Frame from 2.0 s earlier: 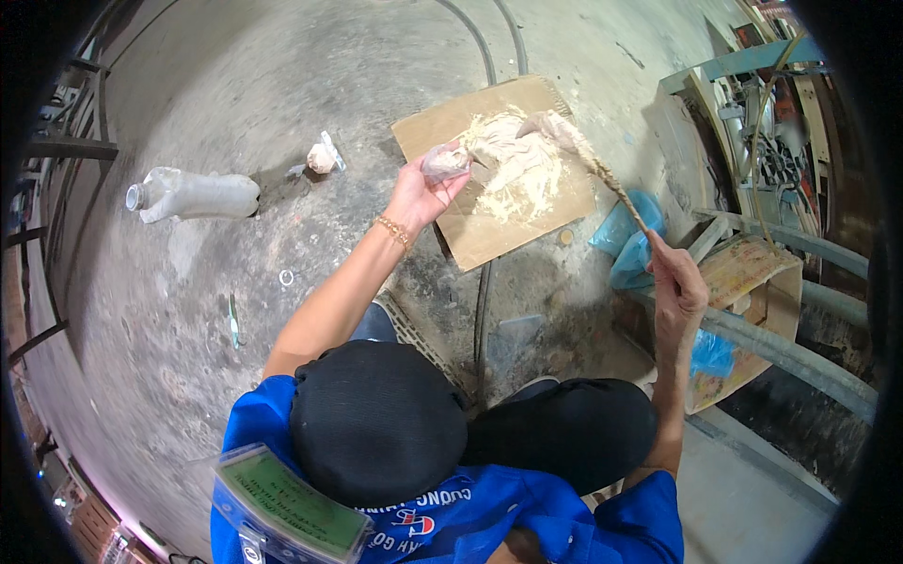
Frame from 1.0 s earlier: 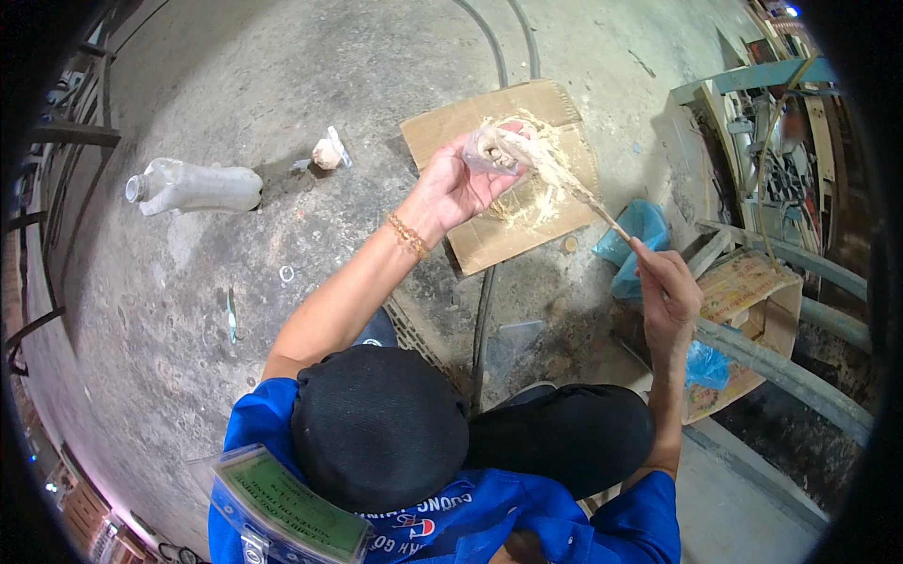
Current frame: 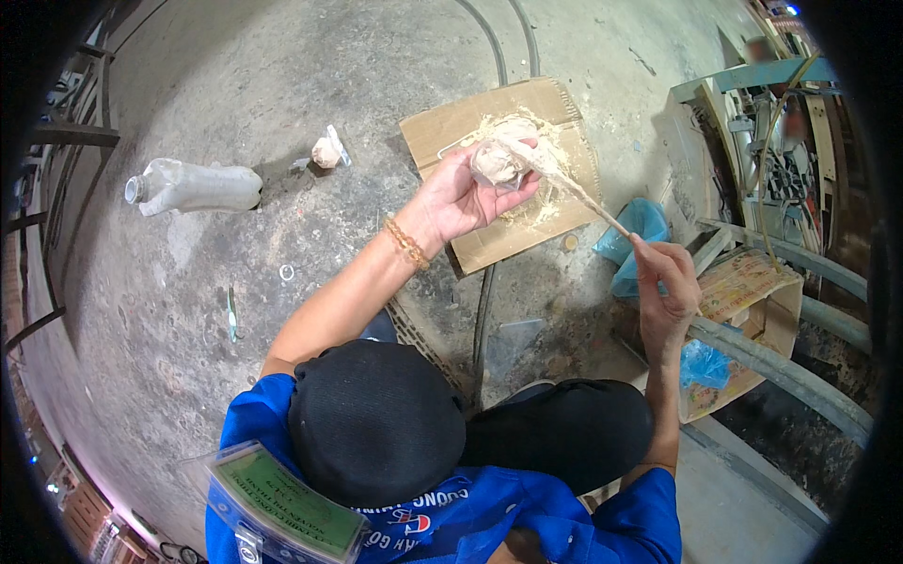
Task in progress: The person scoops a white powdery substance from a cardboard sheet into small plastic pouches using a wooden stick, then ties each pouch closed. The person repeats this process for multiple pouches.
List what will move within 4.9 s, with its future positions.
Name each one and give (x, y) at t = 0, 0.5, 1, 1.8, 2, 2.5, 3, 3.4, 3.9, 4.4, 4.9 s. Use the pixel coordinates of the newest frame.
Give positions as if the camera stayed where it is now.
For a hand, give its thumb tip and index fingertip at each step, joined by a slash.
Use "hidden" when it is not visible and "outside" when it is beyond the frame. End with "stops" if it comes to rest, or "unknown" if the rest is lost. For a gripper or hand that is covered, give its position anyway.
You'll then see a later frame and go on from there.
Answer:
wooden stick: (600, 211) (583, 213) (572, 222) (559, 225) (564, 226) (595, 211) (535, 248) (541, 231) stops
small clear plastic pouch of white paste: (499, 162) (493, 164) (488, 168) (481, 177) (479, 181) (471, 187) (470, 255) (479, 289) (487, 287) (511, 252) (521, 254)
left hand: (487, 136)/(531, 142) (480, 145)/(517, 146) (482, 146)/(524, 148) (472, 164)/(505, 157) (474, 167)/(510, 165) (464, 176)/(497, 171) (476, 224)/(496, 246) (489, 260)/(499, 276) (475, 266)/(490, 284) (491, 241)/(493, 246) (493, 251)/(494, 254)
right hand: (642, 260)/(637, 238) (633, 262)/(628, 245) (615, 268)/(610, 246) (612, 268)/(606, 252) (611, 271)/(607, 253) (620, 258)/(615, 240) (539, 252)/(530, 243) (492, 266)/(488, 273) (507, 263)/(498, 264) (537, 240)/(522, 230) (547, 239)/(527, 229)

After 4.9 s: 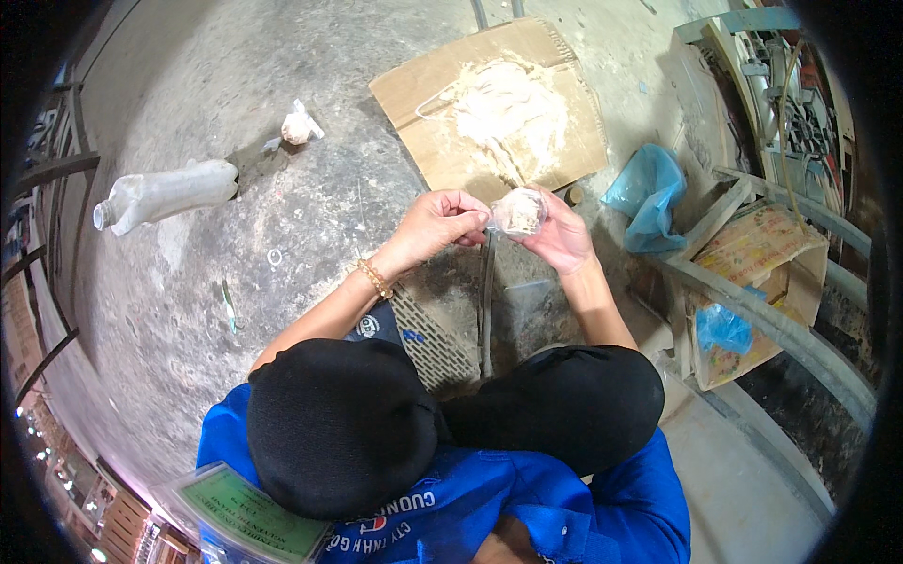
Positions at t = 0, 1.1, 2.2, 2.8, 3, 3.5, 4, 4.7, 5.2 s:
small clear plastic pouch of white paste: (518, 213) (503, 197) (542, 198) (541, 220) (544, 191) (508, 186) (494, 170) (490, 175) (498, 171)
left hand: (485, 212)/(488, 214) (480, 182)/(477, 183) (511, 190)/(512, 194) (510, 182)/(502, 181) (518, 174)/(506, 172) (504, 156)/(505, 164) (484, 147)/(488, 155) (476, 157)/(481, 166) (484, 169)/(473, 175)
right hand: (547, 194)/(523, 184) (532, 195)/(521, 189) (585, 223)/(574, 221) (586, 203)/(588, 206) (584, 191)/(586, 192) (538, 184)/(525, 178) (519, 193)/(509, 190) (508, 188)/(508, 190) (522, 176)/(531, 172)

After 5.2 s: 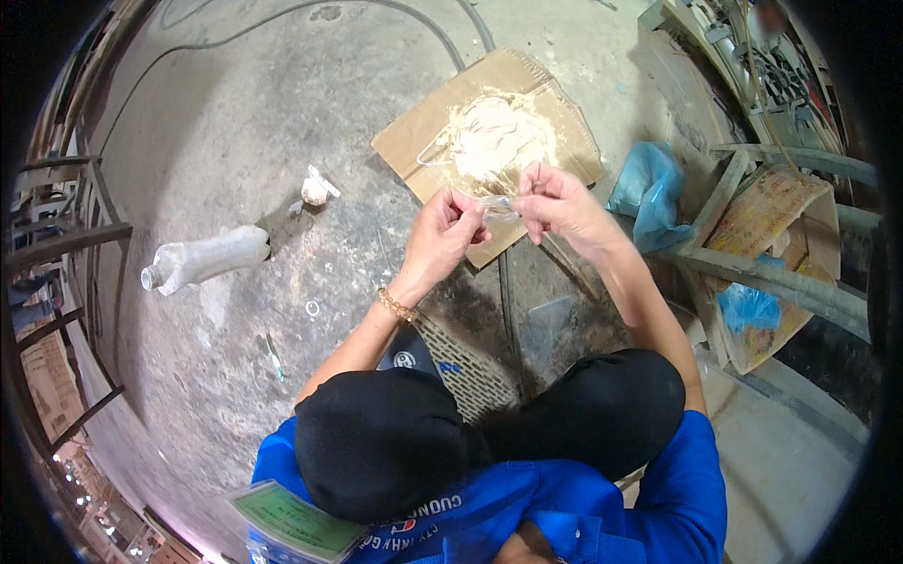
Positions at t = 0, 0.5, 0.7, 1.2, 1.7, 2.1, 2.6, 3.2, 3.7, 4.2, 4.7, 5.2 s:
small clear plastic pouch of white paste: (495, 202) (499, 216) (502, 214) (494, 202) (460, 237) (501, 280) (487, 252) (495, 247) (534, 433) (559, 279) (574, 509) (546, 284)
left hand: (483, 202)/(475, 210) (484, 208)/(475, 212) (483, 209)/(473, 213) (479, 201)/(468, 206) (506, 269)/(521, 249) (531, 282)/(539, 318) (494, 199)/(507, 233) (508, 229)/(514, 245) (521, 416)/(496, 425) (581, 201)/(581, 249) (541, 535)/(535, 516) (577, 246)/(559, 291)
right hand: (517, 202)/(525, 197) (512, 218)/(514, 212) (519, 214)/(515, 205) (520, 194)/(515, 166) (484, 233)/(478, 223) (540, 168)/(532, 138) (523, 171)/(496, 190) (516, 201)/(504, 228) (643, 389)/(623, 423) (611, 183)/(554, 180) (621, 551)/(623, 534) (637, 197)/(619, 222)

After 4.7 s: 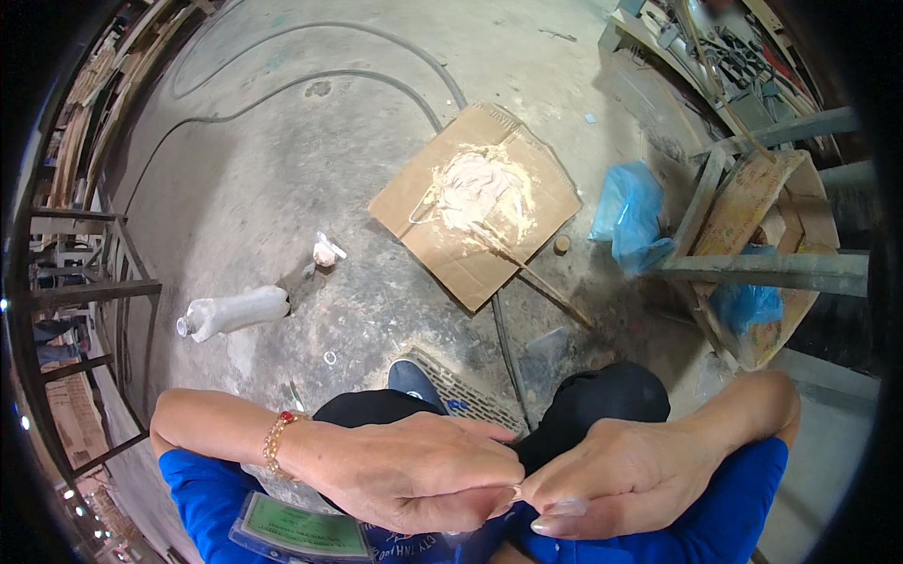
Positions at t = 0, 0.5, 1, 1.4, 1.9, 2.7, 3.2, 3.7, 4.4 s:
small clear plastic pouch of white paste: (514, 496) (483, 310) (473, 281) (483, 294) (471, 300) (463, 300) (480, 286) (469, 299) (465, 306)
left hand: (487, 521)/(486, 506) (505, 275)/(502, 315) (463, 254)/(480, 256) (493, 287)/(495, 280) (482, 282)/(484, 290) (482, 290)/(484, 291) (481, 283)/(482, 272) (466, 274)/(481, 268) (472, 272)/(475, 268)
right hand: (552, 535)/(569, 525) (552, 224)/(543, 248) (508, 265)/(515, 261) (502, 273)/(497, 269) (493, 289)/(490, 281) (496, 291)/(495, 281) (495, 280)/(499, 274) (487, 270)/(488, 259) (480, 278)/(480, 277)

